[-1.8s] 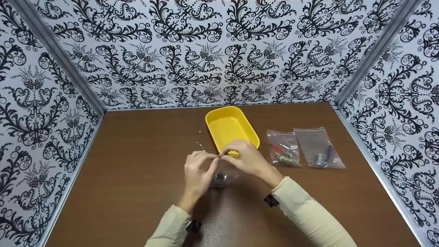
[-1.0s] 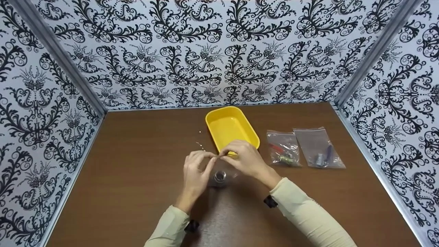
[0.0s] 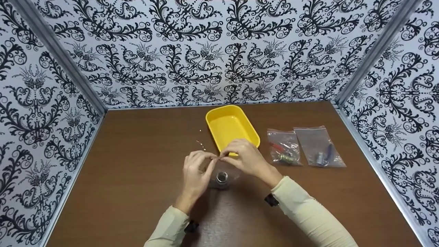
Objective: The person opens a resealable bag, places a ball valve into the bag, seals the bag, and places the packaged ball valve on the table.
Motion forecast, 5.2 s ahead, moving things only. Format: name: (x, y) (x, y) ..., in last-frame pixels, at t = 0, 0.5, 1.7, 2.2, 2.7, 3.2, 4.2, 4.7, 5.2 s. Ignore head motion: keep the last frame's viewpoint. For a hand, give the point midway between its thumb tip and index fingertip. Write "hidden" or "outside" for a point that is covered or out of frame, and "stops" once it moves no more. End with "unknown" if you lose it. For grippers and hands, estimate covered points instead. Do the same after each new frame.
left hand: (218, 160) (211, 160) stops
right hand: (222, 160) (215, 160) (211, 158) (211, 158) (213, 159) (216, 160) (224, 159) (226, 160) (229, 159)

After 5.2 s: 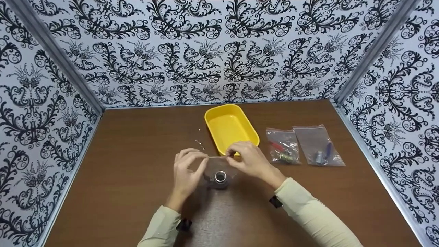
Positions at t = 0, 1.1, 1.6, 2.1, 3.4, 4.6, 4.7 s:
left hand: (208, 159) (208, 158) (206, 159) (207, 158) (229, 163) (226, 159) (225, 159)
right hand: (228, 159) (237, 160) (240, 159) (243, 159) (231, 162) (229, 159) (229, 159)

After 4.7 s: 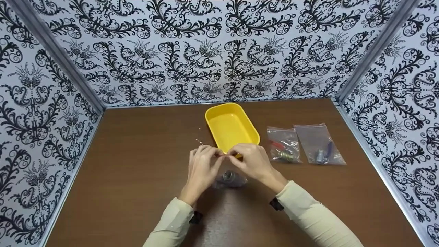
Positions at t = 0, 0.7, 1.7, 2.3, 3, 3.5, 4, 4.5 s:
clear resealable bag with metal ball valve: (226, 174) (225, 173) (221, 174) (219, 172) (218, 174) (223, 178) (258, 181) (285, 190)
left hand: (225, 158) (218, 158) (208, 160) (196, 161) (194, 163) (198, 161) (191, 161) (192, 162)
right hand: (229, 158) (229, 158) (229, 159) (230, 158) (229, 173) (235, 171) (269, 179) (296, 193)

